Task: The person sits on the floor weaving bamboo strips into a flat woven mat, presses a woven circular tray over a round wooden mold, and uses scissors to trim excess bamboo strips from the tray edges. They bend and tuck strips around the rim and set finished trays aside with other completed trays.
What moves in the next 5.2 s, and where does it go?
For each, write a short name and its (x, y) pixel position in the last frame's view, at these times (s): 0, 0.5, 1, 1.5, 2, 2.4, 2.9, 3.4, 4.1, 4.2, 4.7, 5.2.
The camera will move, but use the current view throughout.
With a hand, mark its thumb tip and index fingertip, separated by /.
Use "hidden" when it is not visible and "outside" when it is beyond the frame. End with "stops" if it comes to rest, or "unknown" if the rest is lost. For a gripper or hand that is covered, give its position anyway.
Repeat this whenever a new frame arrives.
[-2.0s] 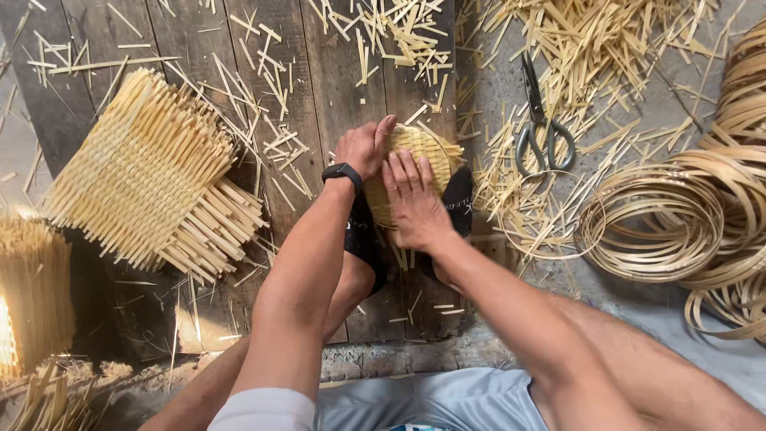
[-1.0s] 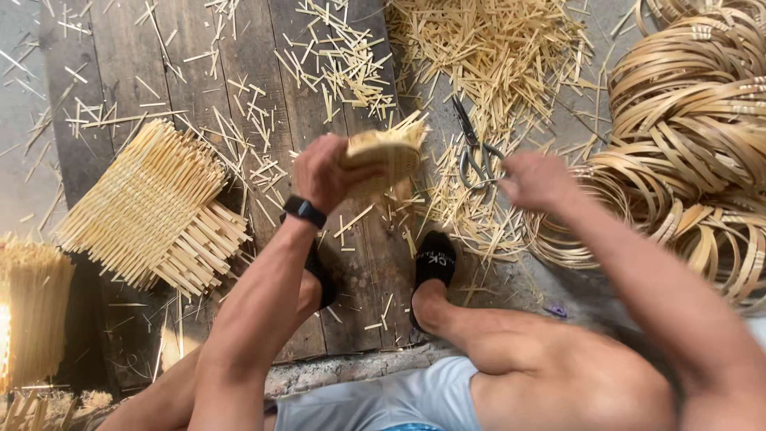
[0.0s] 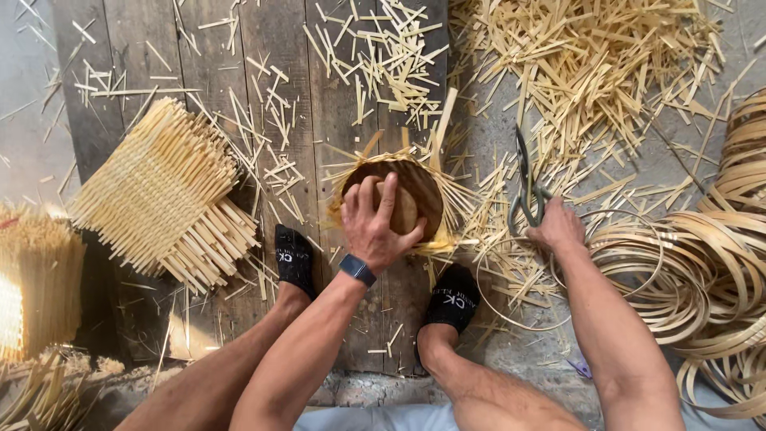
large metal scissors: (527, 189) (524, 230) (487, 222) (489, 205) (471, 197) (478, 195) (461, 188) (466, 190) (485, 202) (461, 188) (458, 187) (469, 204)
round wooden mold: (395, 204) (400, 187) (411, 195) (413, 201) (410, 209) (412, 208) (412, 215) (412, 210) (410, 218) stops
round woven bamboo tray: (395, 201) (400, 190) (411, 196) (411, 201) (407, 211) (408, 206) (405, 208) (404, 206) (402, 209) stops
left hand: (416, 220)/(390, 171) (427, 200)/(378, 161) (435, 210)/(390, 172) (430, 224)/(401, 174) (413, 238)/(412, 181) (432, 227)/(405, 179) (418, 241)/(422, 185) (424, 234)/(410, 184) (402, 248)/(427, 203) (397, 249)/(428, 205) (421, 240)/(415, 188) (405, 252)/(428, 204)
right hand: (527, 232)/(552, 209) (511, 244)/(535, 239) (476, 221)/(503, 225) (486, 197)/(510, 201) (477, 194)/(502, 193) (480, 197)/(502, 191) (472, 186)/(494, 186) (484, 197)/(495, 190) (489, 178)/(508, 186) (477, 192)/(488, 186) (468, 189)/(479, 193) (478, 207)/(497, 191)

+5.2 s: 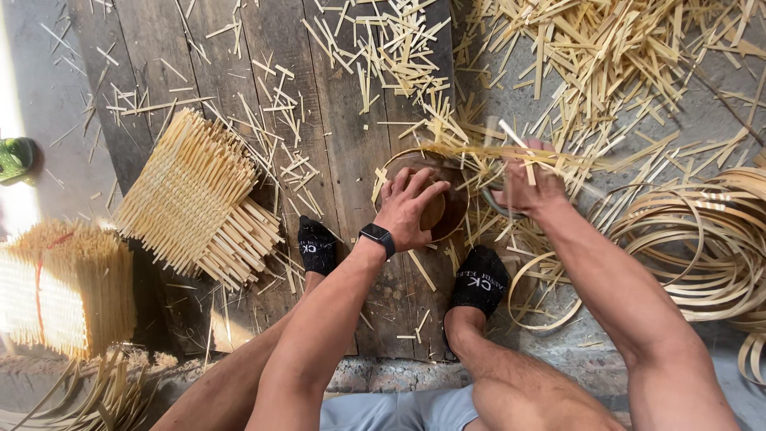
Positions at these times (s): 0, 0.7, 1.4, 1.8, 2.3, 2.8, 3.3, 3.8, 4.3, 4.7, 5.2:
large metal scissors: (491, 180) (495, 175) (561, 129) stops
round wooden mold: (429, 199) (429, 201) (429, 212) (432, 214) (426, 208) (427, 206) (433, 202) (444, 201) (454, 203) (496, 194) (465, 197)
round woven bamboo tray: (424, 195) (422, 198) (432, 208) (433, 209) (429, 206) (429, 206) (435, 201) (423, 199) (416, 187) (416, 206) hidden
left hand: (427, 236)/(446, 183) (428, 233)/(447, 184) (437, 165)/(429, 160) (441, 165)/(432, 156) (389, 181)/(384, 180) (393, 185)/(386, 182) (409, 224)/(408, 220) (402, 212)/(394, 186) (376, 172)/(389, 166) (377, 210)/(376, 207) (421, 170)/(425, 175)
right hand: (502, 182)/(521, 164) (519, 171)/(527, 179) (461, 193)/(465, 186) (462, 187)/(467, 183) (547, 133)/(534, 145) (468, 200)/(465, 202) (464, 220)/(467, 226) (436, 230)/(475, 168) (467, 205)/(452, 204) (527, 201)/(503, 204) (497, 202)/(472, 193)

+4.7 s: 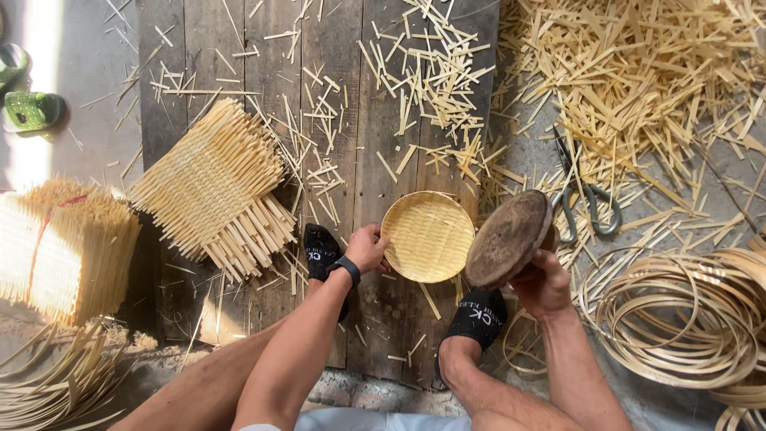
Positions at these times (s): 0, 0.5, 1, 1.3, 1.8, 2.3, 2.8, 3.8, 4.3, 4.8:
round wooden mold: (510, 239) (480, 237) (430, 208) (428, 204) (428, 204) (428, 204) (428, 204) hidden hidden hidden
woven bamboo mat: (207, 177) (207, 177) (207, 177) (206, 172) (205, 169) (206, 170) (281, 133) (427, 215) (422, 221) (422, 220)
left hand: (390, 233)/(388, 230) (441, 204)/(441, 209) (304, 191)/(311, 166) (262, 202)/(271, 197) (260, 213)/(262, 197) (261, 180)/(258, 187) (308, 176)/(314, 174) (411, 264)/(440, 221) (406, 267)/(437, 231) (414, 275)/(433, 235)
right hand: (539, 251)/(515, 250) (510, 247)/(486, 235) (457, 230)/(453, 224) (461, 246)/(453, 248) (465, 253)/(456, 256) (467, 253)/(458, 255) (501, 230)/(478, 228) (470, 227)/(475, 222) (548, 284)/(549, 283) (555, 362)/(559, 365)

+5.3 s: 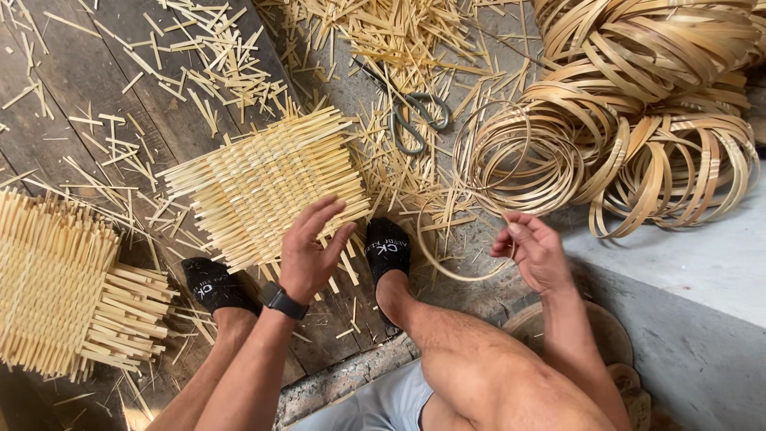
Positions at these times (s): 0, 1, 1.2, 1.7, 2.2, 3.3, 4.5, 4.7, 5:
curved bamboo rim strip: (464, 239) (388, 237) (324, 237) (379, 322) (379, 312) (314, 257) (285, 179) stops
left hand: (353, 227)/(345, 203) (258, 190)/(279, 201) (236, 175)/(259, 173) (255, 141)/(304, 225) (227, 161)/(271, 221) (220, 175)/(222, 201) (234, 192)/(232, 189) stops
right hand: (511, 224)/(504, 214) (405, 152)/(395, 154) (353, 260)/(341, 230) (307, 236)/(281, 219) (275, 218)/(274, 211) (313, 137)/(332, 160) (325, 157)/(324, 148) (325, 158)/(324, 150) (328, 157)/(329, 151)

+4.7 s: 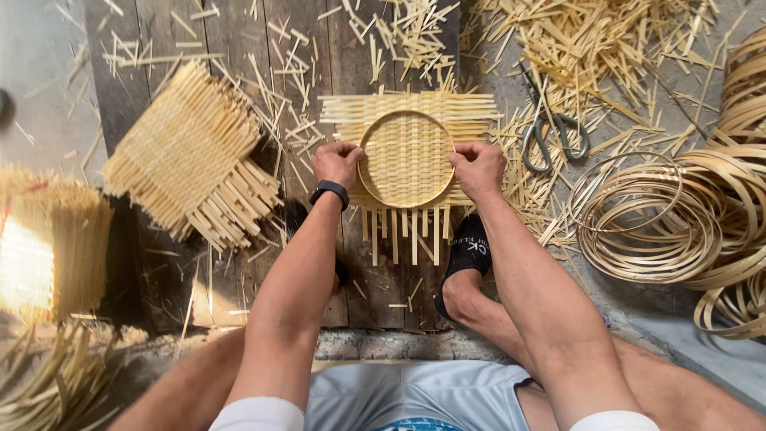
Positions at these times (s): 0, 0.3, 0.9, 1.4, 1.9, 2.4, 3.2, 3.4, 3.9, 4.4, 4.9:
woven bamboo mat: (408, 153) (408, 153) (408, 153) (410, 143) (418, 146) (412, 153) (409, 151) (410, 156) (404, 158) (409, 151) (432, 126)
curved bamboo rim strip: (407, 159) (408, 160) (413, 160) (417, 161) (420, 163) (414, 169) (409, 163) (412, 172) (408, 172) (415, 161) (429, 121)
left hand: (360, 149)/(356, 146) (362, 150)/(358, 149) (367, 148)/(361, 148) (403, 122)/(401, 111) (412, 119)/(413, 117) (409, 121)/(405, 125) (407, 112)/(395, 108) (373, 118)/(362, 109) (369, 142)/(371, 152) (414, 131)/(390, 102) (418, 136)/(412, 110)
right hand: (452, 155)/(454, 148) (454, 156)/(457, 151) (456, 156)/(460, 150) (402, 211)/(393, 141) (403, 203)/(398, 165) (422, 125)/(419, 124) (419, 105)/(420, 117) (386, 120)/(391, 128) (371, 129)/(391, 131) (435, 111)/(439, 103) outside

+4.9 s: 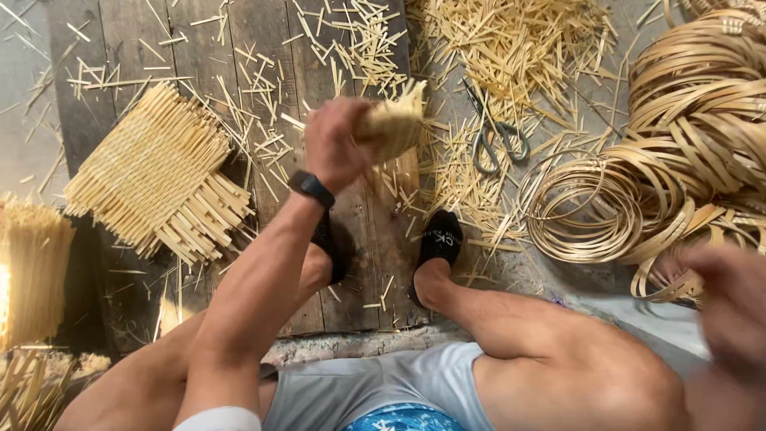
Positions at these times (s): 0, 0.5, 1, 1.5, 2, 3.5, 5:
large metal scissors: (492, 127) (487, 128) (490, 142) (494, 145) (458, 180) (451, 189) (442, 152)
round wooden mold: hidden (365, 189) (372, 175) (371, 178) (371, 177) (386, 171) (378, 172)
woven bamboo mat: (385, 129) (366, 186) (368, 176) (370, 179) (371, 178) (384, 171) (376, 172)
curved bamboo rim strip: (385, 129) (365, 187) (367, 176) (369, 180) (370, 178) (383, 172) (376, 172)
left hand: (377, 143)/(370, 120) (366, 222)/(357, 194) (392, 193)/(371, 152) (393, 197)/(362, 162) (393, 196)/(368, 159) (400, 200)/(385, 152) (392, 201)/(381, 150)
right hand: (689, 272)/(664, 258) (478, 162)/(496, 141) (490, 176)/(506, 153) (471, 175)/(471, 181) (438, 206)/(448, 214) (456, 208)/(478, 199) (452, 160)/(460, 153)

